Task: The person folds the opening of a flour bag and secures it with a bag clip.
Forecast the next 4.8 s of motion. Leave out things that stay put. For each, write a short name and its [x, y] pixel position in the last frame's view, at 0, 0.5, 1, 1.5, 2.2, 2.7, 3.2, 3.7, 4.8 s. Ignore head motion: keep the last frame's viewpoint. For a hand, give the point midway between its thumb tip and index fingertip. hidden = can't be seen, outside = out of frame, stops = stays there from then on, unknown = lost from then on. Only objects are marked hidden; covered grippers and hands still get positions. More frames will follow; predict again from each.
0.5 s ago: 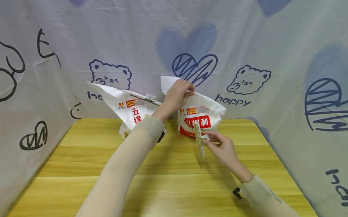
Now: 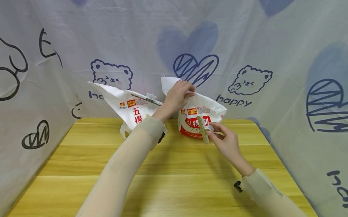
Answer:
long white and beige bag clip: [203, 130] [207, 119] [210, 113] [213, 105] [215, 99] [214, 99] [210, 100] [208, 103] [203, 99]
right hand: [206, 127] [210, 118] [212, 112] [215, 105] [218, 98] [216, 98] [212, 100] [210, 103] [211, 96]

